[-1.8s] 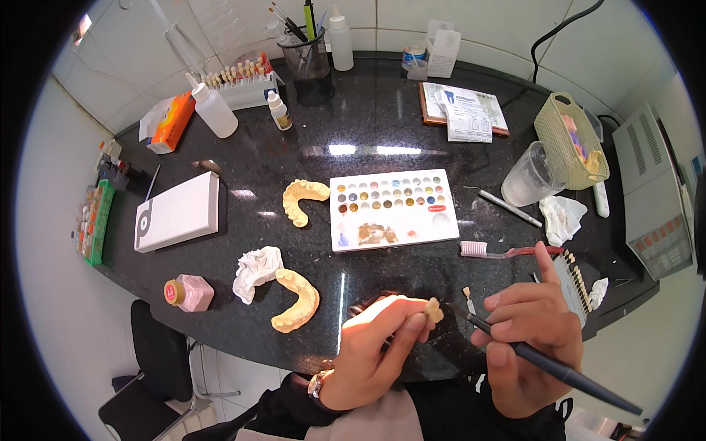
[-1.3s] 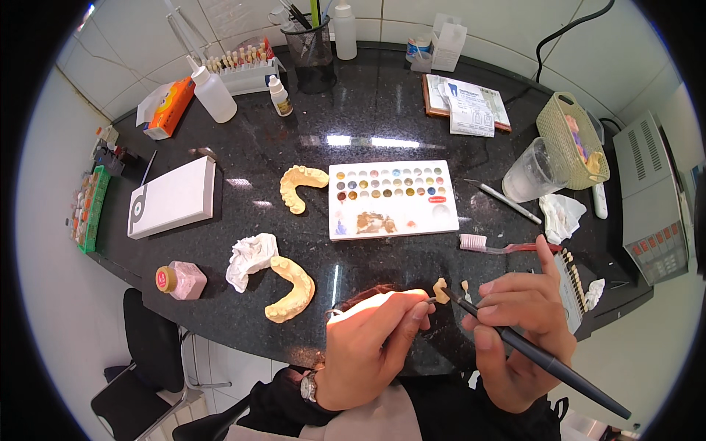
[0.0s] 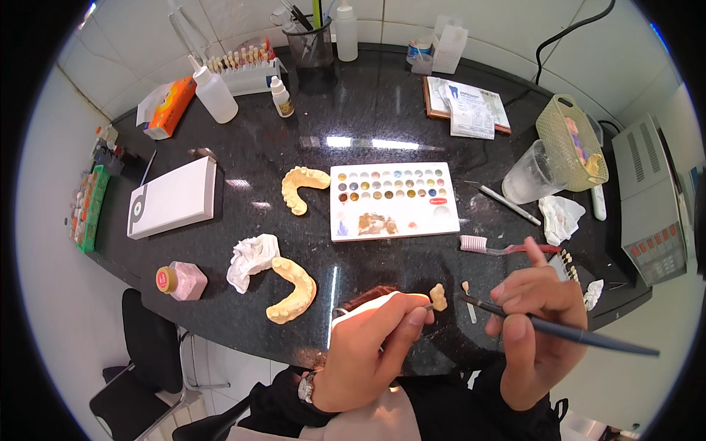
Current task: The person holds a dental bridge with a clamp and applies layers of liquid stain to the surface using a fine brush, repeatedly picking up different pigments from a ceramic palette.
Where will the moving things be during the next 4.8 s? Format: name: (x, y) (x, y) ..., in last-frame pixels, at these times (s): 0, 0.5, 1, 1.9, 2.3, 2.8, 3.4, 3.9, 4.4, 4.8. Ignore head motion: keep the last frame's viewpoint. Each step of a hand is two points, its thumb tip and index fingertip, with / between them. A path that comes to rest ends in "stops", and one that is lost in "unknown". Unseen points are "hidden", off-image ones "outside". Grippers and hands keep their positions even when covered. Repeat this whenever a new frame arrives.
dark fine-tipped brush: (557, 329) (531, 311) (535, 316) (550, 330) (548, 337) (535, 337) (560, 347) (600, 247) (622, 266) (527, 365)
ceramic dental bridge: (438, 297) (409, 299) (410, 296) (420, 300) (422, 299) (429, 281) (411, 272) (435, 292) (440, 275) (461, 265)
steel locking clamp: (430, 309) (402, 346) (405, 345) (407, 346) (410, 345) (421, 336) (413, 331) (430, 349) (433, 337) (436, 325)
left hand: (420, 310)/(422, 317) (399, 315)/(431, 317) (401, 308)/(422, 326) (406, 314)/(436, 317) (409, 314)/(438, 317) (425, 313)/(442, 308) (416, 305)/(432, 307) (438, 316)/(440, 325) (441, 305)/(452, 309) (457, 299)/(464, 302)
right hand: (504, 316)/(514, 302) (483, 306)/(489, 289) (471, 317)/(480, 307) (489, 322)/(493, 306) (486, 331)/(495, 312) (477, 324)/(499, 312) (504, 333)/(521, 321) (578, 240)/(575, 242) (602, 252)/(600, 252) (482, 361)/(501, 345)

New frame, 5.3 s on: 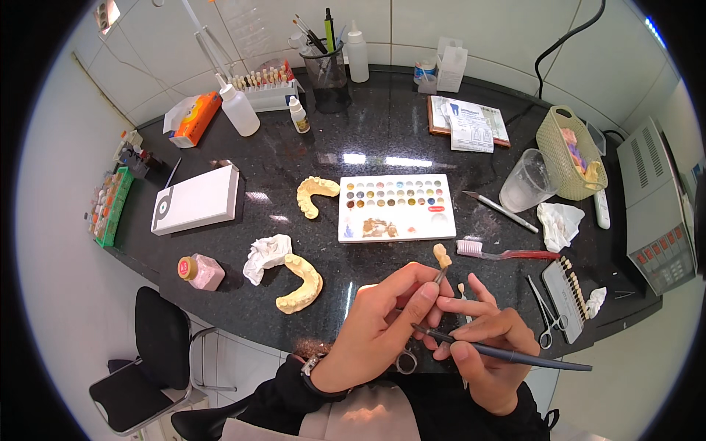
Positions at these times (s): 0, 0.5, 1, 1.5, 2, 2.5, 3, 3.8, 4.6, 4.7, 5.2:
dark fine-tipped brush: (503, 354) (517, 343) (511, 319) (554, 311) (500, 326) (495, 318) (524, 371) (532, 389) (519, 400) (523, 387) (498, 338)
ceramic dental bridge: (442, 256) (441, 250) (439, 246) (366, 262) (398, 266) (432, 303) (495, 333) (490, 333) (489, 324) (484, 316) (391, 285)
steel locking clamp: (417, 314) (420, 306) (420, 299) (376, 315) (405, 322) (424, 345) (486, 369) (493, 372) (493, 366) (490, 361) (412, 333)
single tooth shade tab: (464, 301) (464, 301) (464, 301) (464, 301) (464, 301) (465, 300) (512, 339) stops
left hand: (435, 289)/(447, 291) (432, 283)/(446, 282) (430, 276)/(445, 278) (374, 286)/(390, 291) (405, 299)/(407, 293) (432, 323)/(426, 328) (494, 352)/(482, 355) (498, 352)/(488, 358) (495, 339)/(489, 346) (491, 335)/(489, 342) (406, 317)/(422, 325)
right hand: (453, 342)/(467, 337) (470, 335)/(478, 332) (476, 313)/(484, 316) (545, 297)/(542, 295) (483, 298)/(474, 296) (470, 322)/(483, 312) (505, 358)/(522, 365) (490, 385)/(521, 395) (477, 399)/(510, 409) (475, 394)/(510, 403) (505, 360)/(496, 345)

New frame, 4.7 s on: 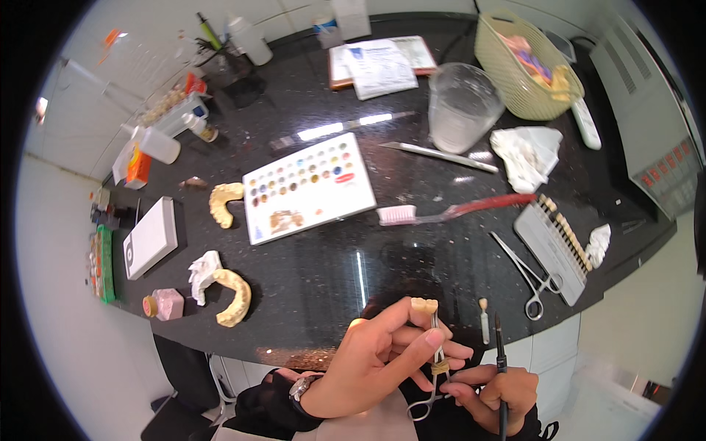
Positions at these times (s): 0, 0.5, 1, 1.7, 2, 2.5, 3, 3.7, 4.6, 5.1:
dark fine-tipped brush: (502, 380) (428, 347) (443, 154) (378, 113) (388, 118) (461, 113) (473, 97) (337, 108) (349, 62) (320, 89)
ceramic dental bridge: (425, 305) (300, 288) (284, 276) (294, 264) (296, 262) (304, 279) (305, 266) (302, 269) (302, 270) (309, 271)
steel locking clamp: (439, 363) (325, 342) (305, 322) (313, 317) (314, 319) (332, 338) (331, 325) (316, 316) (318, 319) (321, 320)
left hand: (433, 332)/(440, 335) (313, 325)/(340, 329) (294, 307)/(312, 314) (302, 296)/(325, 307) (303, 295)/(327, 303) (317, 311)/(333, 328) (321, 302)/(339, 314) (304, 301)/(330, 308) (307, 300)/(332, 310) (310, 302)/(333, 308)
right hand: (440, 392)/(485, 401) (423, 388)/(436, 348) (402, 166)/(398, 148) (337, 138)/(342, 128) (346, 144)/(348, 131) (397, 138)/(393, 117) (414, 110)/(404, 98) (305, 150)/(315, 142) (316, 117)/(322, 113) (294, 145)/(304, 140)

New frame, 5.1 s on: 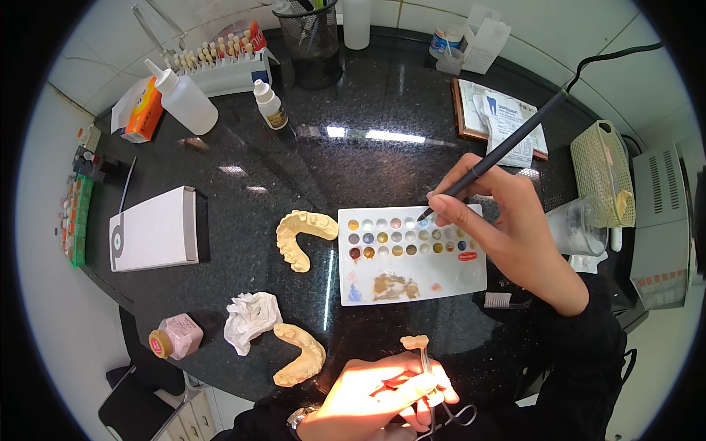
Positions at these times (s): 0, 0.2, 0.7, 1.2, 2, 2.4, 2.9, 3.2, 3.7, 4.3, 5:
dark fine-tipped brush: (494, 157) (523, 165) (569, 193) (555, 217) (551, 212) (546, 212) (535, 219) (529, 216) (528, 207) (505, 189) (506, 179)
right hand: (440, 205)/(446, 198) (461, 199)/(465, 193) (507, 205)/(509, 200) (506, 237)/(509, 234) (503, 234)/(504, 232) (501, 234)/(502, 232) (482, 230)/(483, 221) (472, 233)/(470, 216) (464, 224)/(469, 211) (445, 218)/(454, 210) (457, 206)/(459, 205)

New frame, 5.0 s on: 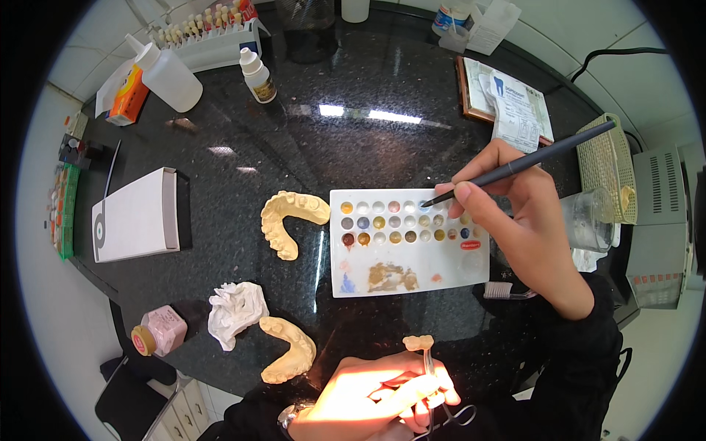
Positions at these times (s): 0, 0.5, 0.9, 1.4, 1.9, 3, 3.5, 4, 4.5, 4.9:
dark fine-tipped brush: (518, 164) (573, 229) (569, 231) (569, 233) (568, 234) (546, 221) (544, 218) (544, 228) (577, 216) (570, 218)
right hand: (464, 191)/(465, 190) (529, 230)/(525, 215) (514, 240)/(514, 230) (509, 241)/(512, 228) (509, 242)/(513, 229) (487, 221)/(488, 210) (484, 222)/(482, 212) (489, 228)/(484, 218) (520, 225)/(524, 217) (511, 229)/(516, 225)

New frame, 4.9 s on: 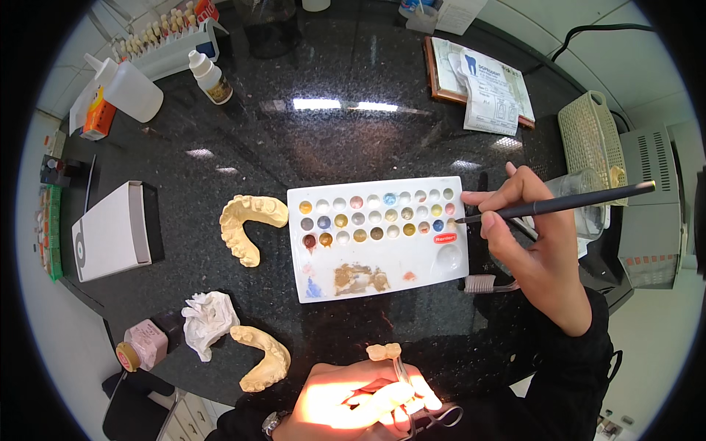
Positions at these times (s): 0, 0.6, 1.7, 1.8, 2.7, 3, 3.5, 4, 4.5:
dark fine-tipped brush: (556, 204) (556, 196) (549, 179) (552, 178) (540, 173) (530, 171) (526, 157) (520, 147) (518, 142)
right hand: (490, 218)/(495, 214) (489, 214)/(494, 213) (486, 212)/(495, 211) (487, 213)/(496, 212) (473, 192)/(471, 180) (458, 199)/(458, 190) (451, 190)/(456, 184) (441, 173)/(459, 178) (435, 174)/(454, 176)

